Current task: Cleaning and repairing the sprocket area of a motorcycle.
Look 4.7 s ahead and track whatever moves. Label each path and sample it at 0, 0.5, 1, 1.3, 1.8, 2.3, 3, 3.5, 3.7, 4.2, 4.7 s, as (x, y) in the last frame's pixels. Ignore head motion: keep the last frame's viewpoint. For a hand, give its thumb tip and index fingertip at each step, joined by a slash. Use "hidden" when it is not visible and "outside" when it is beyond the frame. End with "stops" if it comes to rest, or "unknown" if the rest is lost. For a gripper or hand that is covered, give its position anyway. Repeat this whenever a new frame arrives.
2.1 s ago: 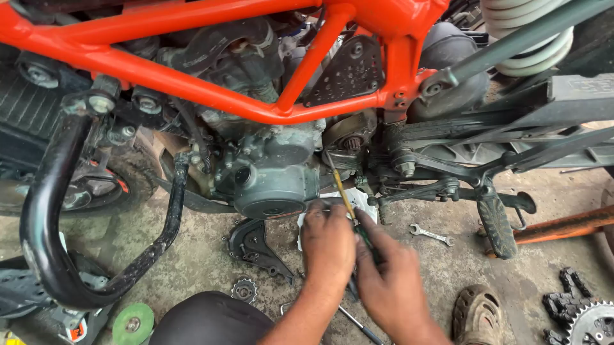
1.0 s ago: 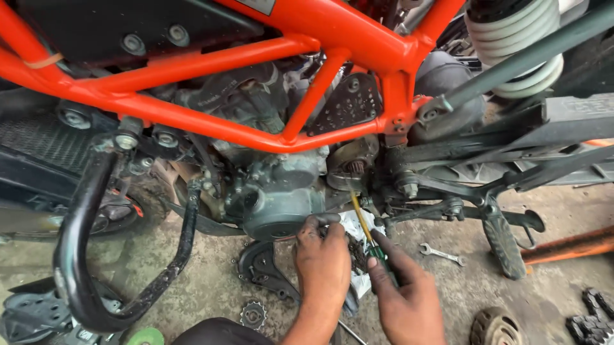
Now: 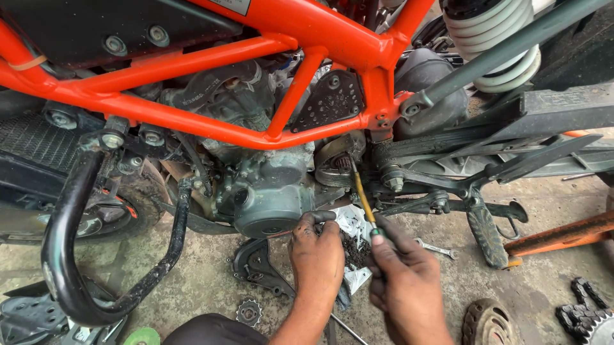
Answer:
screwdriver with yellow shaft and green handle: (370, 218) (373, 213) (373, 211) (369, 212) (359, 195) (360, 192) (349, 196) (359, 189) (362, 191) (356, 193) (371, 193)
left hand: (329, 222)/(330, 222) (332, 225)/(331, 221) (335, 219)/(316, 213) (337, 217)/(337, 216) (372, 192)/(378, 196) (369, 195)/(367, 194) (358, 197)/(354, 201) (365, 194)/(361, 188) (368, 195)/(356, 190) (364, 199)/(360, 200) (379, 197)/(372, 200)
right hand: (378, 236)/(374, 219) (385, 231)/(378, 214) (378, 229)/(374, 213) (373, 230)/(368, 211) (369, 240)/(367, 214) (370, 244)/(370, 220) (357, 245)/(356, 222) (366, 246)/(367, 220) (370, 243)/(368, 221) (361, 245)/(364, 222) (379, 238)/(377, 217)

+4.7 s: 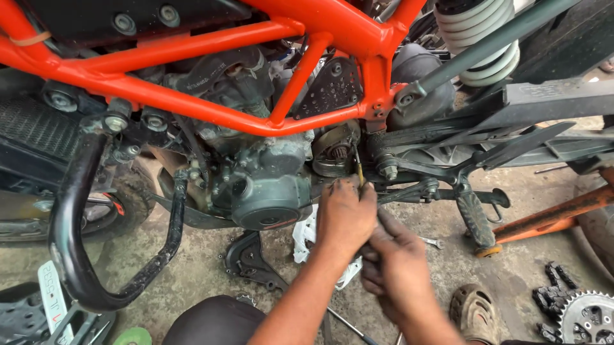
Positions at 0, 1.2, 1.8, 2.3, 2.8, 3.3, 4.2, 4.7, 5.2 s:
right hand: (371, 224)/(368, 205) (380, 227)/(366, 204) (376, 226)/(361, 211) (370, 226)/(359, 206) (379, 221)/(384, 196) (380, 225)/(383, 201) (369, 232)/(369, 211) (363, 233)/(366, 205) (361, 236)/(368, 204)

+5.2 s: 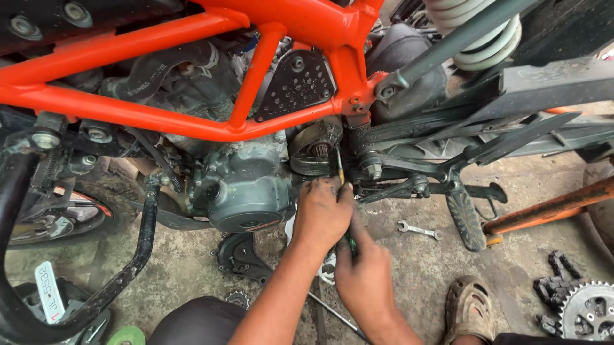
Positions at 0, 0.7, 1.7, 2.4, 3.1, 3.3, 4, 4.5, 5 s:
screwdriver with yellow shaft and green handle: (342, 179) (331, 196) (329, 196) (316, 198) (322, 193) (323, 194) (323, 235) (332, 227) (325, 223)
left hand: (350, 186)/(342, 193) (337, 201)/(333, 201) (334, 205)/(322, 201) (323, 208)/(315, 206) (327, 205)/(320, 211) (328, 203)/(319, 200) (272, 196)/(260, 201) (252, 187)/(249, 194) (247, 184)/(240, 188)
right hand: (344, 242)/(351, 206) (332, 253)/(341, 225) (326, 260)/(324, 230) (325, 263)/(324, 229) (319, 257)/(313, 238) (323, 255)/(322, 227) (321, 250)/(321, 235) (322, 241)/(333, 229) (332, 257)/(333, 229)

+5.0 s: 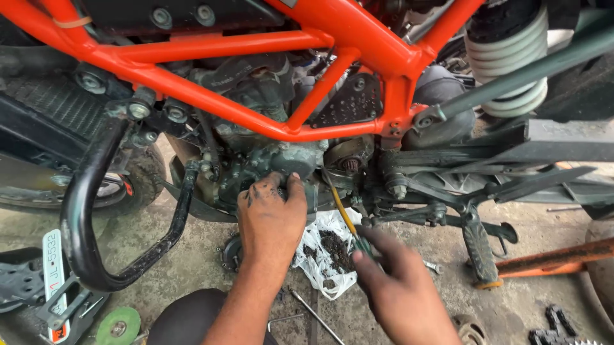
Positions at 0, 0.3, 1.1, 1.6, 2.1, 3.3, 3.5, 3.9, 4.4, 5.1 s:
screwdriver with yellow shaft and green handle: (350, 226) (345, 213) (337, 226) (351, 236) (349, 233) (365, 247) (351, 255) (347, 244) (350, 241) (357, 240)
left hand: (294, 175)/(283, 179) (297, 175)/(285, 179) (277, 166)/(275, 177) (270, 167)/(268, 176) (256, 165)/(251, 167) (260, 164)/(251, 164) (264, 162)/(267, 172) (268, 162)/(261, 163) (271, 162)/(266, 168) (272, 159)/(263, 165)
right hand: (354, 257)/(355, 234) (334, 246)/(351, 211) (336, 254)/(348, 225) (344, 259)/(354, 237) (343, 255)/(351, 234) (360, 272)/(375, 244) (352, 279)/(360, 250) (346, 270)/(355, 241) (345, 265)/(356, 236) (356, 266)/(364, 235)

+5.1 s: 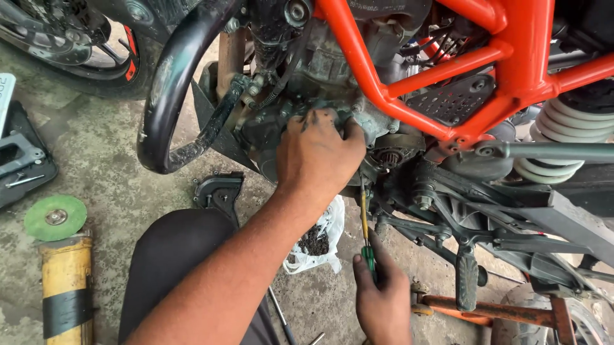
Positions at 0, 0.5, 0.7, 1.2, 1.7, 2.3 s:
screwdriver with yellow shaft and green handle: (366, 236) (343, 279) (326, 296) (306, 293) (301, 287) (292, 291)
blue-grey rag: hidden hidden (336, 224) (332, 236) (371, 220) (405, 205)
left hand: (357, 124)/(336, 125) (361, 121)/(332, 117) (367, 134)/(336, 131) (373, 171)/(355, 185) (413, 187)/(401, 204) (407, 169)/(415, 179)
right hand: (357, 258)/(372, 234) (341, 305)/(354, 290) (325, 316)/(328, 305) (303, 311)/(305, 300) (299, 306)/(303, 294) (296, 305)/(295, 299)

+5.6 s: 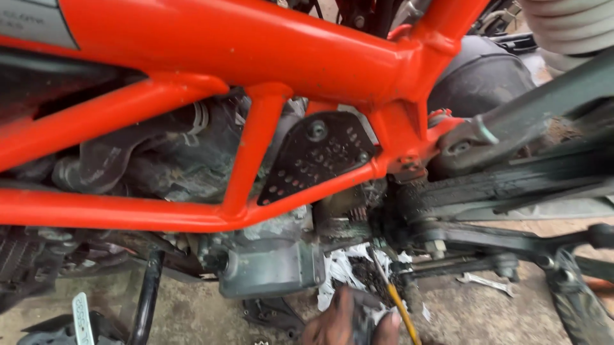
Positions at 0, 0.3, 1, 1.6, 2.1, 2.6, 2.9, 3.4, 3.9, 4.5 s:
screwdriver with yellow shaft and green handle: hidden (384, 267) (368, 317) (409, 315) (397, 289) (383, 319) (382, 327) (365, 308) (391, 328) outside
blue-grey rag: (366, 315) (413, 337) outside (359, 344) (353, 344) outside outside outside outside outside
left hand: (397, 308)/(373, 296) (399, 279)/(366, 271) (325, 302)/(291, 293) (349, 290)/(322, 278) unknown

